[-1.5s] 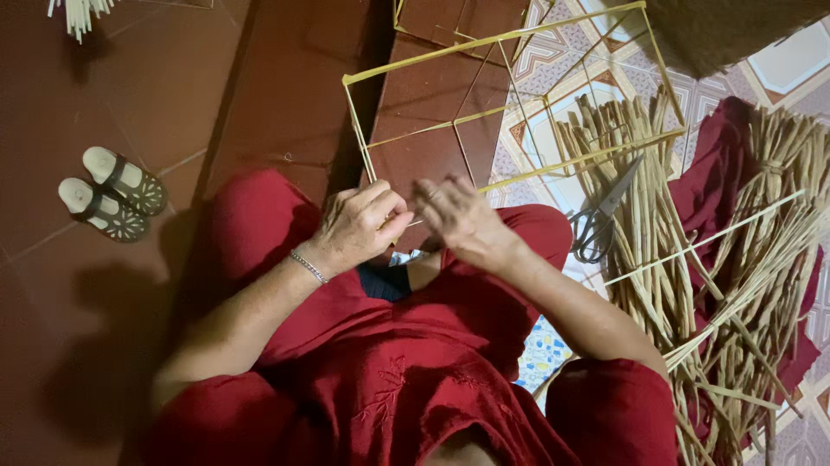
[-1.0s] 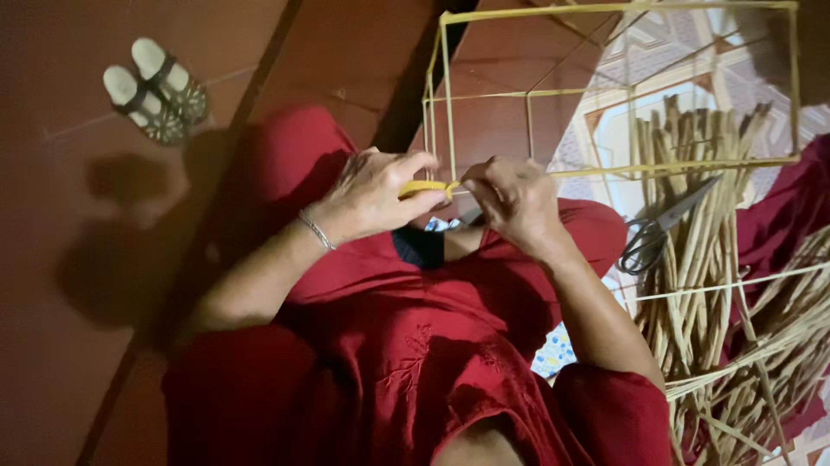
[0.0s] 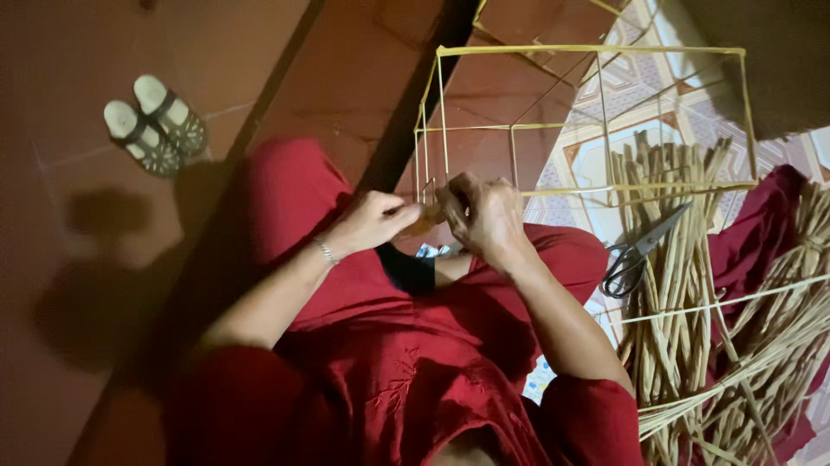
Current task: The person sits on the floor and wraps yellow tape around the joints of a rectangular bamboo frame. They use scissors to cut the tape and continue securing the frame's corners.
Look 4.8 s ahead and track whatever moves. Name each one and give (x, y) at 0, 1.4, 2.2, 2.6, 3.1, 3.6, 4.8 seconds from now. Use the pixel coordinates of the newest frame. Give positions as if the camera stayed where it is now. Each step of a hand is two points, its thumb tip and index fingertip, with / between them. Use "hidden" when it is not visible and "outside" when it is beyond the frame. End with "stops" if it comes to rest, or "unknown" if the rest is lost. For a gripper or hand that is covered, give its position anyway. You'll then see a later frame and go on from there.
rectangular frame with yellow-taped edges: (577, 129) (632, 74) (635, 74) (642, 74) (665, 67) (664, 66) (650, 70)
roll of yellow tape: (415, 220) (639, 126) (458, 43) (460, 45) (443, 47) (425, 50) (485, 92)
left hand: (416, 210)/(400, 225) (685, 94)/(671, 102) (504, 63)/(458, 40) (510, 55)/(493, 17) (527, 87)/(502, 68) (520, 67)/(536, 57) (534, 111)/(521, 99)
right hand: (442, 188)/(452, 192) (802, 149)/(779, 165) (796, 150)/(782, 171) (812, 149)/(797, 165) (716, 138)/(730, 138) (754, 130)/(760, 122) (673, 128)/(689, 142)

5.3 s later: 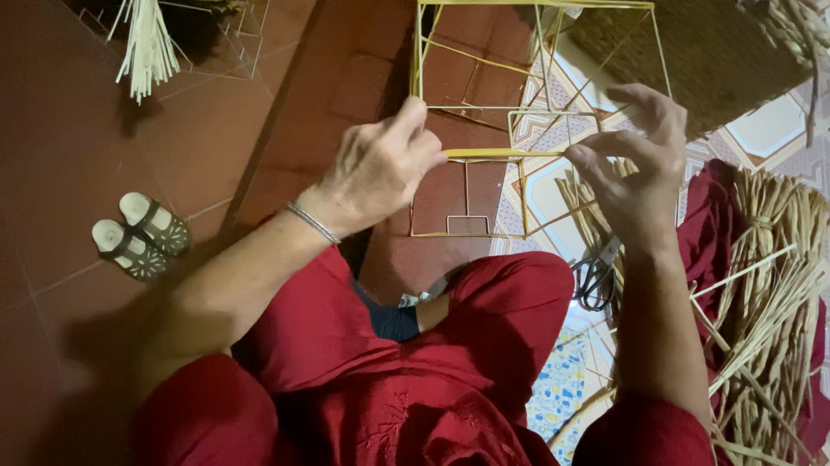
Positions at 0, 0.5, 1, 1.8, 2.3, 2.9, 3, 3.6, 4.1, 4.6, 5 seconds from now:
rectangular frame with yellow-taped edges: (525, 110) (516, 109) (525, 109) (518, 105) (532, 106) (506, 134) (498, 131) (470, 146) (480, 153) (495, 152) (487, 150)
roll of yellow tape: (371, 150) (349, 147) (403, 160) (391, 182) (398, 191) (560, 134) (579, 156) (524, 212) (423, 179) (333, 171) (317, 162)
left hand: (439, 155)/(422, 155) (426, 155)/(423, 154) (438, 169)/(436, 99) (380, 157)/(376, 173) (389, 168)/(381, 189) (515, 153)/(527, 130) (546, 167)/(561, 145) (538, 195)/(527, 201) (425, 155)/(413, 173) (337, 148)/(330, 156) (345, 164)/(314, 164)
right hand: (565, 151)/(583, 156) (566, 148)/(581, 154) (473, 159)/(478, 149) (467, 150)/(485, 154) (431, 138)/(448, 134) (691, 83)/(676, 101) (685, 133)/(667, 146) (607, 208)/(606, 216) (613, 213)/(614, 221) (625, 212)/(627, 226) (624, 210)/(625, 225)

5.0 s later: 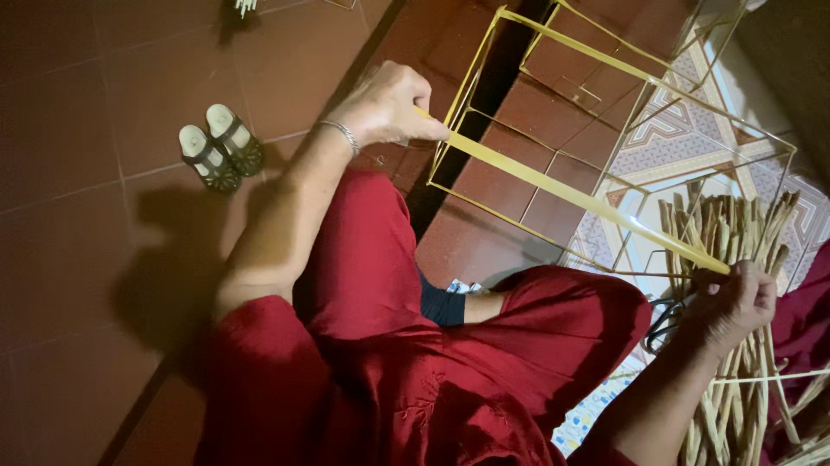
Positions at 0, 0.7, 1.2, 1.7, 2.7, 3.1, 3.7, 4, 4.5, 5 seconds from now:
rectangular frame with yellow-taped edges: (607, 153) (617, 146) (627, 143) (618, 145) (615, 142) (622, 144) (625, 142) (628, 138) (628, 139) (627, 124)
roll of yellow tape: (412, 123) (415, 135) (418, 144) (419, 152) (426, 152) (453, 175) (456, 177) (464, 185) (478, 198) (436, 179)
left hand: (442, 132)/(409, 124) (456, 135)/(455, 129) (479, 181)/(476, 177) (475, 182)/(481, 181) (488, 194)/(482, 188) (513, 219)/(501, 215) (517, 213)/(515, 208) (515, 210)/(508, 206) (512, 210)/(506, 205) (499, 202)/(495, 199)
right hand: (748, 263)/(741, 280) (760, 255)/(769, 262) (680, 214)/(669, 217) (667, 186)/(643, 198) (782, 198)/(755, 196) (694, 184)/(676, 185) (599, 189)/(579, 192) (568, 188)/(549, 189) (543, 192)/(529, 208) (516, 191)/(500, 188)

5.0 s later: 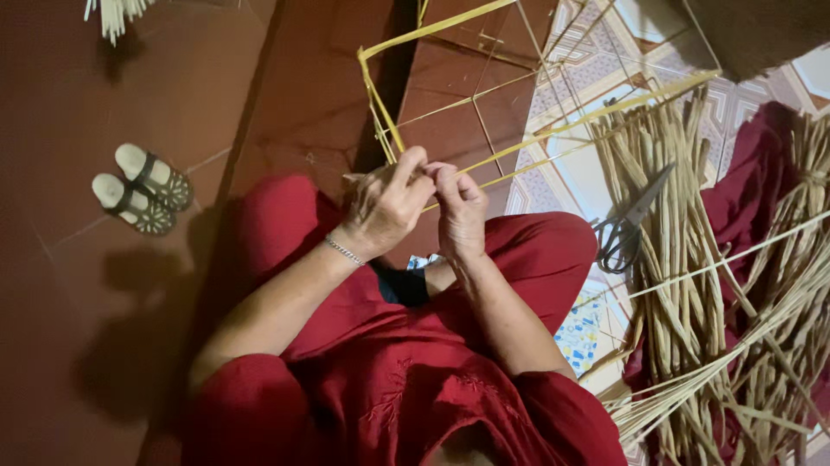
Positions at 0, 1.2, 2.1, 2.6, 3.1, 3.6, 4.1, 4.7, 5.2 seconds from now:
rectangular frame with yellow-taped edges: (525, 84) (520, 97) (500, 106) (498, 104) (508, 108) (510, 100) (515, 99) (529, 50) (503, 38)
roll of yellow tape: (361, 181) hidden hidden hidden (366, 194) (378, 203) (385, 203) (601, 17) (562, 72)
left hand: (427, 188)/(423, 186) (404, 186)/(401, 182) (394, 193)/(395, 185) (392, 196)/(388, 192) (396, 204)/(379, 150) (377, 191)/(379, 192) (392, 195)/(385, 203) (541, 3)/(593, 3) (591, 21)/(592, 39)
right hand: (446, 173)/(431, 174) (571, 137)/(568, 129) (572, 128)/(550, 119) (610, 113)/(585, 103) (624, 128)/(616, 121) (396, 190)/(398, 175) (415, 152)/(427, 162) outside/(700, 24) (669, 66)/(659, 83)

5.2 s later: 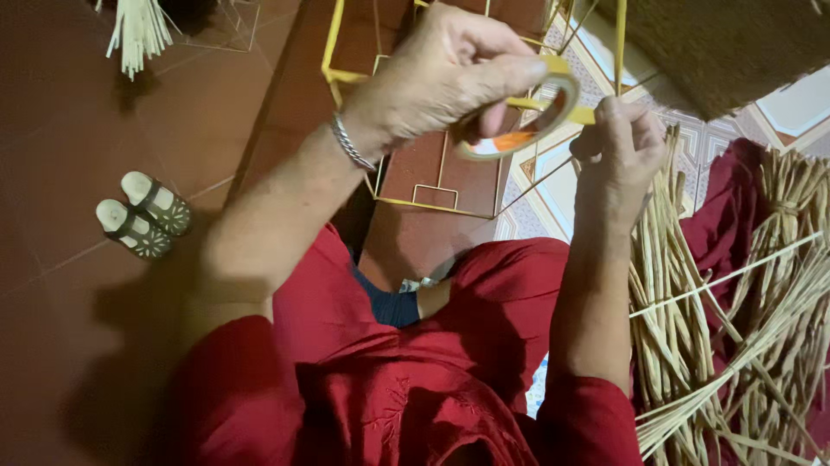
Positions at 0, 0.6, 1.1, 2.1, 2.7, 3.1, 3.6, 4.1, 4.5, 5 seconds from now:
rectangular frame with yellow-taped edges: (473, 84) (500, 83) (476, 83) (467, 91) (458, 99) (469, 83) (464, 86) (463, 82) (475, 93) (475, 93)
roll of yellow tape: (516, 109) (427, 111) (435, 152) (437, 161) (468, 128) (484, 141) (508, 179) (484, 185) (431, 190) (376, 179)
black-handled scissors: hidden hidden hidden (613, 254) (626, 256) (599, 275) (558, 234) (555, 216) (639, 249) (591, 285)
left hand: (533, 68)/(539, 83) (478, 66)/(458, 87) (448, 143)/(450, 137) (477, 137)/(473, 134) (486, 68)/(492, 84) (497, 84)/(494, 84) (532, 132)/(523, 127) (510, 144)/(497, 140) (449, 150)/(441, 145) (376, 141)/(372, 137)
right hand: (613, 104)/(608, 119) (632, 112)/(620, 118) (650, 125)/(626, 114) (579, 278)/(603, 281) (614, 255)/(630, 260) (643, 325)/(583, 276) (624, 280)/(519, 220) (608, 248)/(514, 207) (637, 278)/(611, 240) (584, 299)/(612, 283)

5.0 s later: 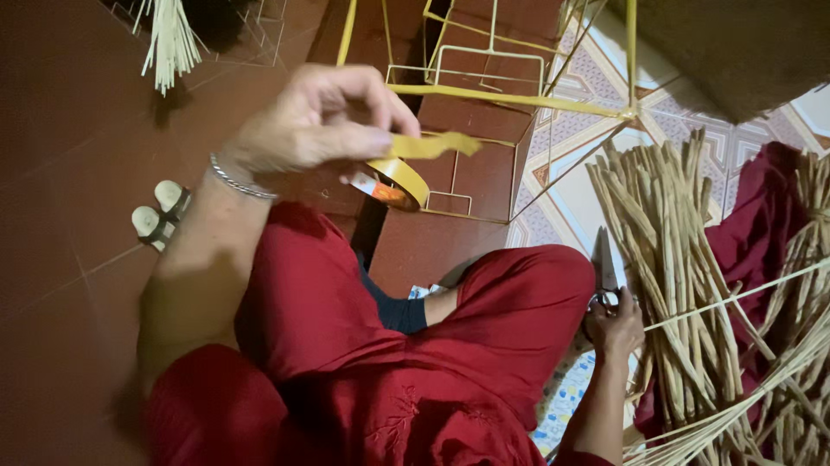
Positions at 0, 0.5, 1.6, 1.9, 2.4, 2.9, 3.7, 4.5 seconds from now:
rectangular frame with yellow-taped edges: (486, 91) (486, 91) (514, 97) (515, 98) (504, 109) (504, 109) (529, 107) (530, 106)
roll of yellow tape: (383, 179) (298, 183) (242, 203) (275, 164) (349, 145) (364, 149) (394, 68) (413, 55)
black-handled scissors: (606, 287) (596, 301) stops
left hand: (383, 141)/(379, 136) (283, 139)/(274, 140) (225, 165)/(222, 165) (254, 110)/(245, 109) (349, 76)/(339, 71) (380, 79)/(370, 73) (417, 44)/(420, 35) (443, 36)/(455, 32)
right hand: (598, 302)/(627, 286) (536, 221)/(535, 200) (664, 63)/(600, 81) (677, 55)/(610, 82) (528, 99)/(530, 55) (503, 60)/(501, 49) (602, 15)/outside (607, 18)/(613, 13)

